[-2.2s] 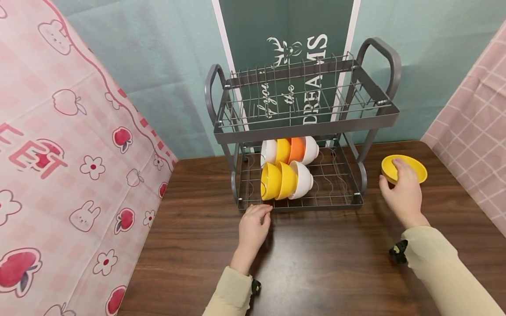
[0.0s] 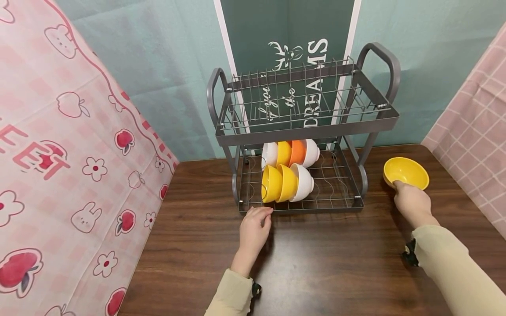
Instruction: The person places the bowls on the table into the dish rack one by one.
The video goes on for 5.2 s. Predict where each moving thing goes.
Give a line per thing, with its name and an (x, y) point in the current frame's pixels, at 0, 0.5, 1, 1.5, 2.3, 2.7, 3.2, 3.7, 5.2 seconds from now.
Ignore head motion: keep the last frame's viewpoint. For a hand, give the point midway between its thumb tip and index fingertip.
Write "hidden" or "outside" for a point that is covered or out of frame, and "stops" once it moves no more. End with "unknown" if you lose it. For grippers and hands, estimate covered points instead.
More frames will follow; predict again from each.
yellow bowl: (406, 174) (405, 170) (407, 166) (396, 169) (369, 177) (341, 190) (314, 204) (306, 208) (304, 206)
left hand: (276, 214) (276, 214) (276, 214) (276, 213) (283, 214) (295, 214) (298, 208) (290, 207) (299, 213)
right hand: (406, 190) (405, 189) (406, 186) (398, 190) (371, 199) (347, 213) (321, 228) (317, 231) (315, 216)

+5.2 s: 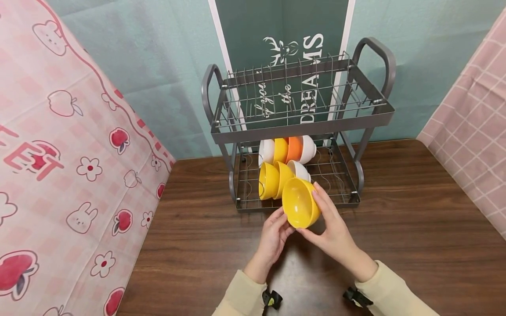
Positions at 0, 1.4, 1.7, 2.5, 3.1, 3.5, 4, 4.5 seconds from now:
yellow bowl: (300, 203) (324, 177) (320, 177) (312, 178) (312, 178) (311, 178) (311, 178) hidden
left hand: (296, 210) (285, 212) stops
right hand: (312, 213) (328, 185) (323, 185) (315, 186) stops

